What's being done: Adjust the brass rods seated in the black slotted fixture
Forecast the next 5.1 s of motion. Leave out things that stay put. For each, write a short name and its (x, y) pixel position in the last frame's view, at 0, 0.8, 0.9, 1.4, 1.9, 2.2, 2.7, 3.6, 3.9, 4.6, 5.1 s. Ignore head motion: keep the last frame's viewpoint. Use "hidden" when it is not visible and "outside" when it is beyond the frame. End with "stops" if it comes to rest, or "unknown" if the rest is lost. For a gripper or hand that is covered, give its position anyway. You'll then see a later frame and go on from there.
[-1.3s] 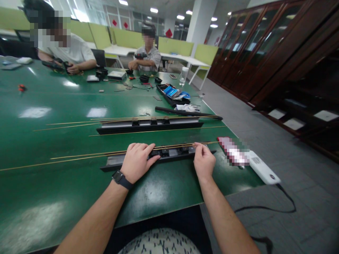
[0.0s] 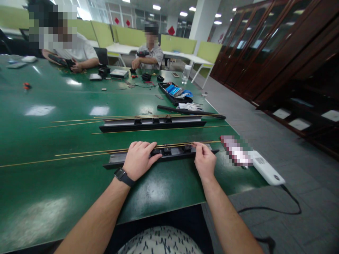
long thin brass rod: (111, 153) (113, 153) (114, 153) (115, 152) (118, 152) (120, 152) (121, 152) (128, 151) (129, 151) (134, 151) (138, 150)

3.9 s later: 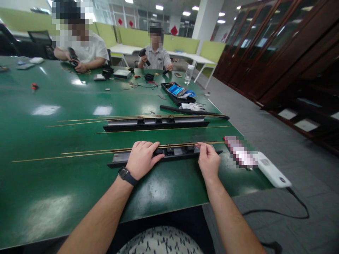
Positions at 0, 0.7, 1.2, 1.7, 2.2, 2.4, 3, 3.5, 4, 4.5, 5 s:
long thin brass rod: (132, 150) (136, 150) (140, 150) (141, 150) (143, 149) (148, 149) (150, 148) (152, 148) (156, 148) (160, 148) (161, 148)

